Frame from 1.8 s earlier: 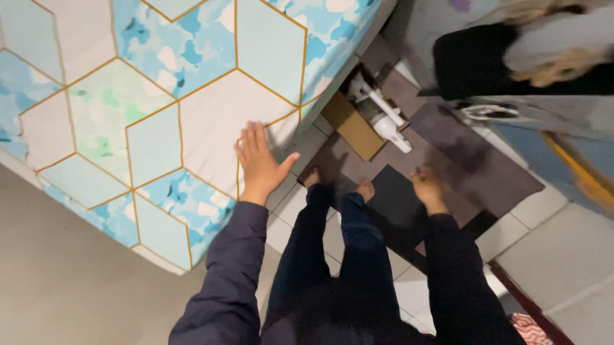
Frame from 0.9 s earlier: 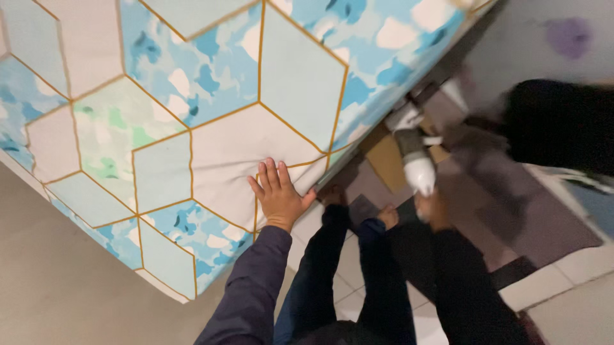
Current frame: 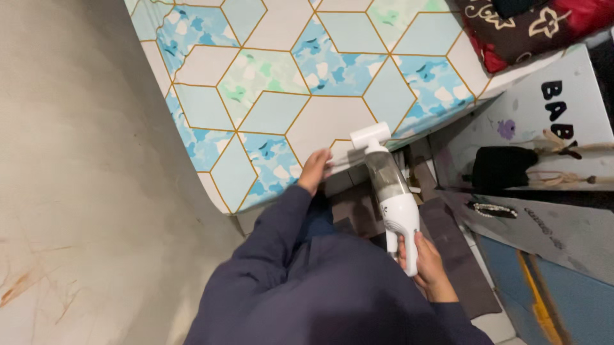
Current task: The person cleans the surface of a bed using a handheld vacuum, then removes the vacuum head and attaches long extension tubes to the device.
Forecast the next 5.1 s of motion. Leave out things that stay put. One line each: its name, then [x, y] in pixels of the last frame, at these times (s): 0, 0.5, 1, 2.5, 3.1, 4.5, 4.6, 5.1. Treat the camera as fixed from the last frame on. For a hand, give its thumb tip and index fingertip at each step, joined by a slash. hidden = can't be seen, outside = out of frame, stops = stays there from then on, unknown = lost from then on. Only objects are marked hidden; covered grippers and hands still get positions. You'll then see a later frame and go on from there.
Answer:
white handheld vacuum: [393, 192] [345, 143] [332, 130] [322, 114] [328, 149] [300, 107] [298, 95] [321, 79]
left hand: [326, 152]/[330, 151] [300, 82]/[309, 81] [276, 70]/[285, 73] [316, 113]/[322, 102] [314, 143]/[336, 142] [265, 96]/[324, 92] [260, 88]/[318, 77] [286, 78]/[332, 60]
right hand: [419, 231]/[400, 239] [359, 198]/[357, 189] [355, 175]/[353, 166] [371, 83]/[382, 55] [323, 77]/[350, 64] outside outside [346, 129]/[338, 134]

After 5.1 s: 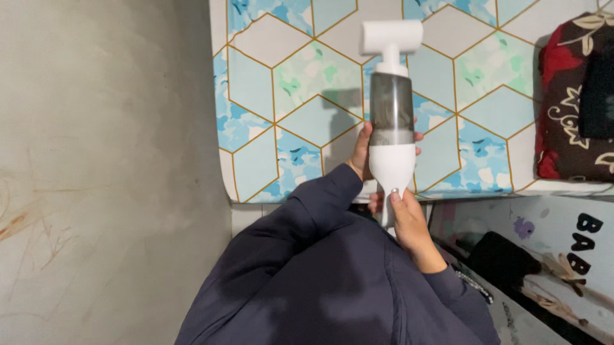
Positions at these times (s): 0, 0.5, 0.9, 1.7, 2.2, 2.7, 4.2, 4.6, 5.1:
white handheld vacuum: [392, 134] [423, 219] [424, 177] [421, 151] [420, 147] [401, 186] [376, 205] [310, 189] [343, 197]
left hand: [362, 125]/[414, 124] [316, 214]/[315, 182] [316, 214]/[315, 183] [319, 208]/[316, 181] [316, 205]/[317, 181] [316, 208]/[315, 181] [297, 221]/[298, 195] [307, 227]/[297, 205] [305, 244]/[285, 239]
right hand: [397, 196]/[385, 193] [434, 263]/[420, 266] [428, 213]/[419, 225] [425, 190]/[418, 195] [423, 180]/[415, 190] [414, 221]/[409, 226] [410, 230]/[407, 234] [341, 200]/[347, 199] [376, 212]/[381, 211]

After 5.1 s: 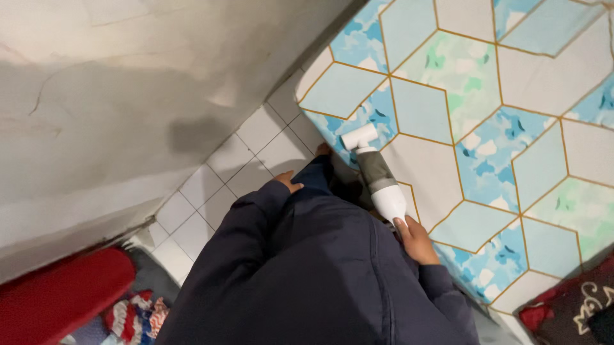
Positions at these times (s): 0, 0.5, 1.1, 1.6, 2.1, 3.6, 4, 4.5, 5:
white handheld vacuum: [382, 184] [350, 122] [333, 76] [365, 36] outside outside outside outside outside
left hand: [307, 186]/[294, 167] [293, 161]/[285, 148] [252, 87]/[251, 76] [290, 62]/[292, 52] outside outside outside outside outside
right hand: [396, 218]/[396, 222] [359, 157]/[358, 173] [314, 107]/[302, 117] [342, 65]/[329, 73] [389, 15]/[372, 28] outside outside outside outside

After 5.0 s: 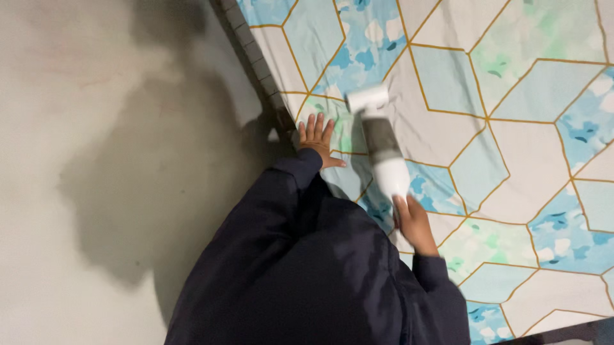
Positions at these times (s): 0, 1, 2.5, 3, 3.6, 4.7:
white handheld vacuum: [386, 155] [324, 71] outside outside [357, 73] [480, 111]
left hand: [344, 166]/[330, 119] [303, 103]/[291, 64] [331, 31]/outside [331, 37]/outside [311, 57]/[319, 21] [314, 56]/[327, 13]
right hand: [397, 198]/[397, 211] [341, 110]/[347, 130] [416, 38]/[396, 61] [432, 21]/[414, 41] [364, 111]/[363, 127] [446, 136]/[427, 140]

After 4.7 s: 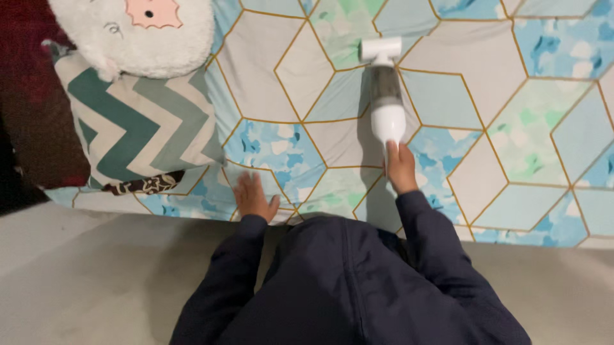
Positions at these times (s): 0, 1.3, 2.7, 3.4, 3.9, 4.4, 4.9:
white handheld vacuum: [387, 103] outside [333, 113] [270, 134] [382, 204] [296, 157] [203, 97]
left hand: [275, 197]/[252, 174] [331, 141]/[327, 118] [327, 154]/[323, 138] [313, 209]/[313, 190] [293, 212]/[286, 196] [273, 217]/[263, 202] [141, 54]/[100, 34]
right hand: [391, 141]/[387, 154] outside/[351, 14] [356, 142]/[359, 159] [298, 156]/[308, 170] [416, 226]/[419, 235] [322, 179]/[330, 195] [241, 123]/[238, 142]

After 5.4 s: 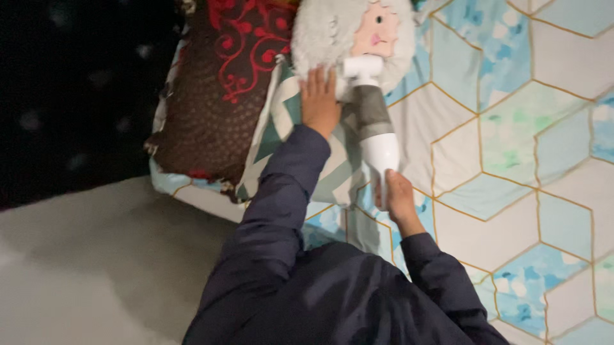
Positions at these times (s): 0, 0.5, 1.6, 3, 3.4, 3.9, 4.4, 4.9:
white handheld vacuum: [376, 130] [422, 158] [434, 232] [395, 244] [466, 273] [472, 195] [508, 69] [495, 53]
left hand: [343, 104]/[331, 68] [365, 108]/[336, 71] [378, 174]/[378, 173] [279, 220]/[257, 229] [372, 223]/[372, 210] [393, 233]/[401, 193] [394, 233]/[394, 193] [393, 231]/[392, 194]
right hand: [391, 173]/[380, 185] [439, 199]/[420, 208] [445, 271]/[433, 280] [423, 277]/[426, 288] [482, 317]/[471, 323] [467, 230]/[455, 240] [500, 104]/[482, 119] [486, 90]/[473, 102]

